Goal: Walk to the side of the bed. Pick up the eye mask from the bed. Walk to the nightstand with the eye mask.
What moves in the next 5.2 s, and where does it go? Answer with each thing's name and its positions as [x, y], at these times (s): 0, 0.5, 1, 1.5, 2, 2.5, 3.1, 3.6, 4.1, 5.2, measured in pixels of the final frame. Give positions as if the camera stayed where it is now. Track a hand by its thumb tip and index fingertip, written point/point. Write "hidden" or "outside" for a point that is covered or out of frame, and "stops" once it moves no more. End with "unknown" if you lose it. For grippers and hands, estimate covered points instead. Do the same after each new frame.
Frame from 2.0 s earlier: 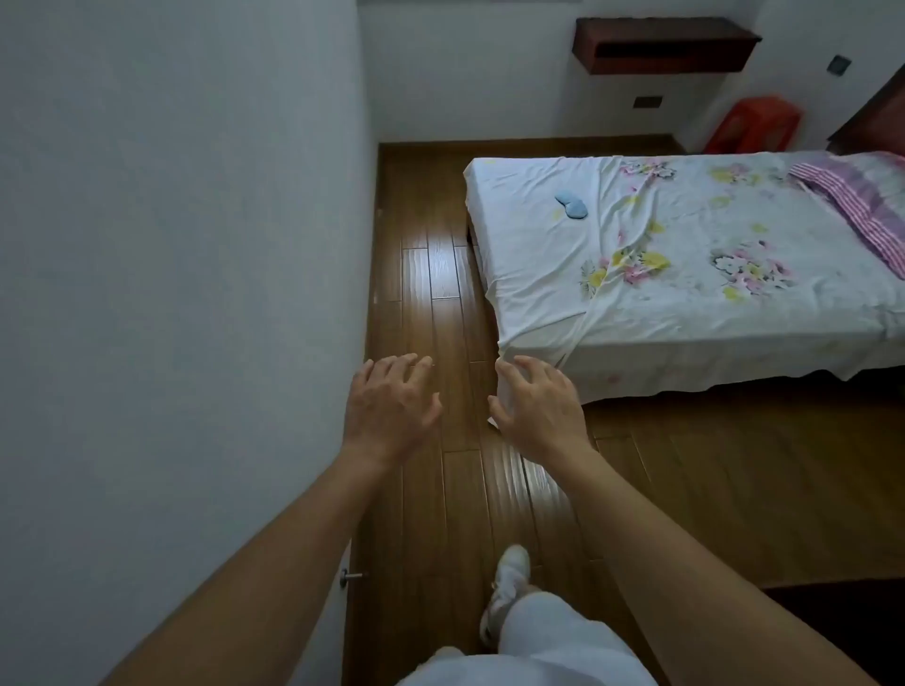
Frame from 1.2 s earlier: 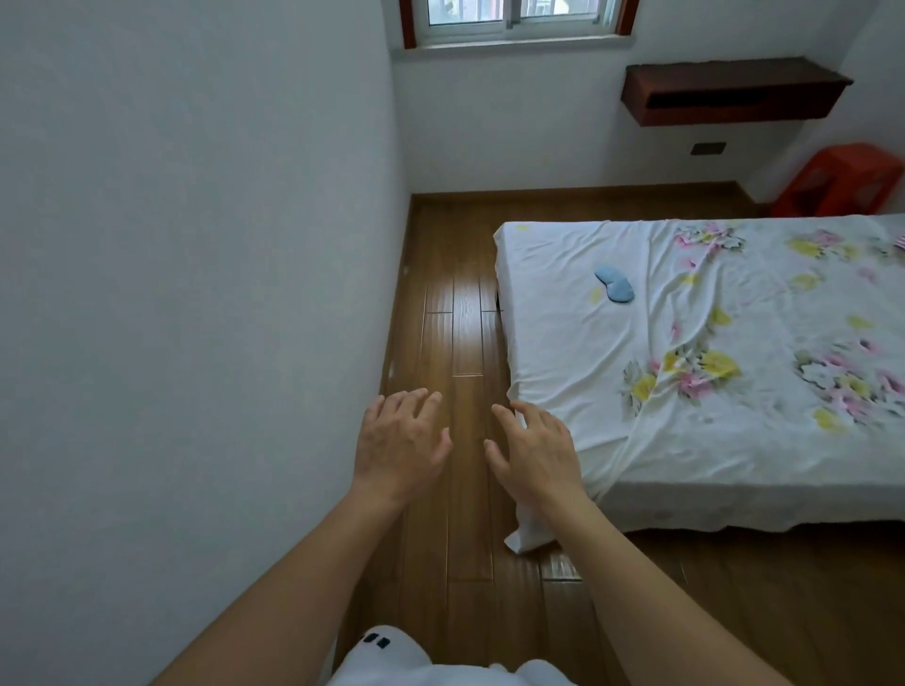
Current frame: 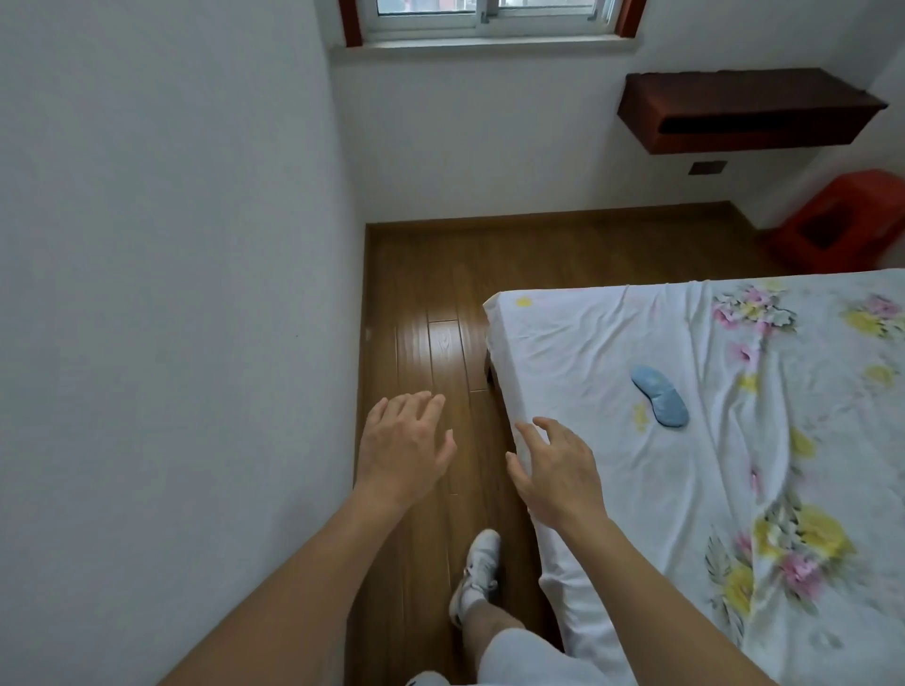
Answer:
light blue eye mask: [660, 395] [660, 395] [660, 395] [660, 395] [660, 395] [664, 397] [668, 397] [674, 379] [703, 313] [746, 243]
left hand: [450, 435]/[438, 402] [511, 285]/[509, 270] [605, 265]/[608, 255] [656, 273]/[672, 273] [653, 336]/[669, 342] [643, 386]/[663, 386] [651, 380]/[663, 385] [668, 373]/[666, 380] [708, 309]/[709, 317] [754, 225]/[751, 244]
right hand: [510, 454]/[520, 425] [539, 311]/[549, 297] [624, 303]/[639, 299] [690, 323]/[712, 330] [687, 381]/[707, 387] [659, 403]/[680, 405] [672, 405]/[674, 401] [702, 363]/[697, 373] [730, 304]/[734, 283] [783, 240]/[776, 247]

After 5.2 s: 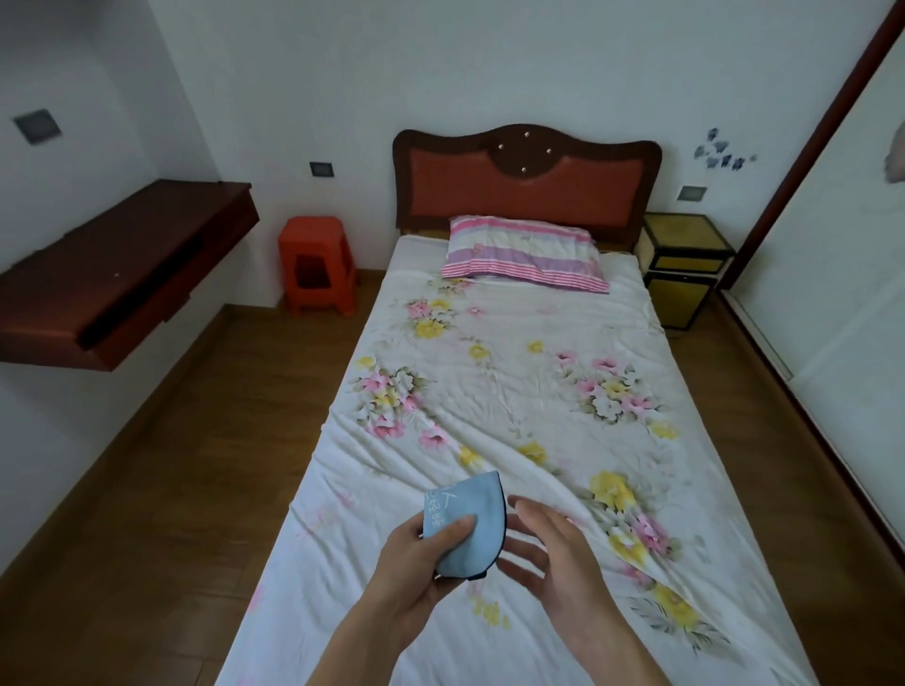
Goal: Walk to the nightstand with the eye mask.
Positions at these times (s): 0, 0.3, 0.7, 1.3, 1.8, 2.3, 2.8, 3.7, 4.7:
light blue eye mask: [467, 525] [497, 532] [516, 546] outside outside hidden outside outside outside
left hand: [478, 534]/[475, 524] [515, 544]/[507, 531] [533, 569]/[525, 546] outside outside unknown
right hand: [512, 508]/[502, 506] [546, 527]/[533, 531] [567, 552]/[550, 557] outside outside unknown

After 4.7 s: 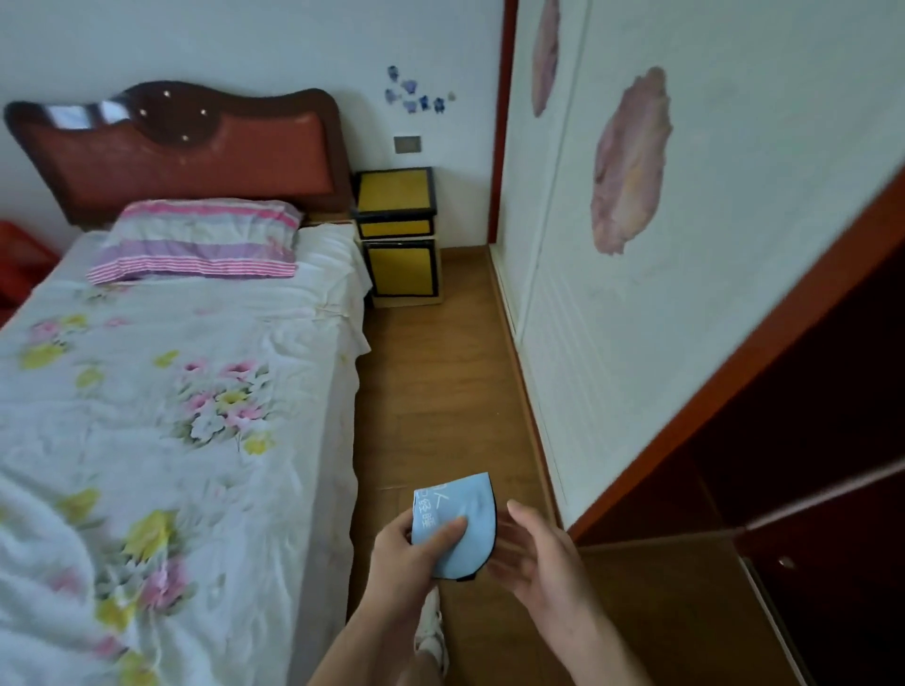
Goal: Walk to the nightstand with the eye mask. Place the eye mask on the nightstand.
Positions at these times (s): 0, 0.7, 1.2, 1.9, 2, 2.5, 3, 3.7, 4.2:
light blue eye mask: [455, 525] [371, 300] [401, 205] [389, 154] [381, 146] [372, 121] [384, 118] [383, 171] [395, 192]
left hand: [469, 528]/[457, 517] [377, 296]/[371, 302] [406, 201]/[400, 208] [395, 148]/[392, 159] [386, 141]/[383, 149] [375, 117]/[374, 124] [387, 114]/[386, 122] [383, 168]/[380, 174] [390, 192]/[388, 193]
right hand: [502, 509]/[487, 522] [402, 289]/[404, 304] [424, 194]/[418, 203] [409, 148]/[410, 159] [402, 138]/[406, 151] [393, 120]/[395, 130] [405, 114]/[407, 119] [404, 163]/[406, 169] [402, 201]/[407, 195]

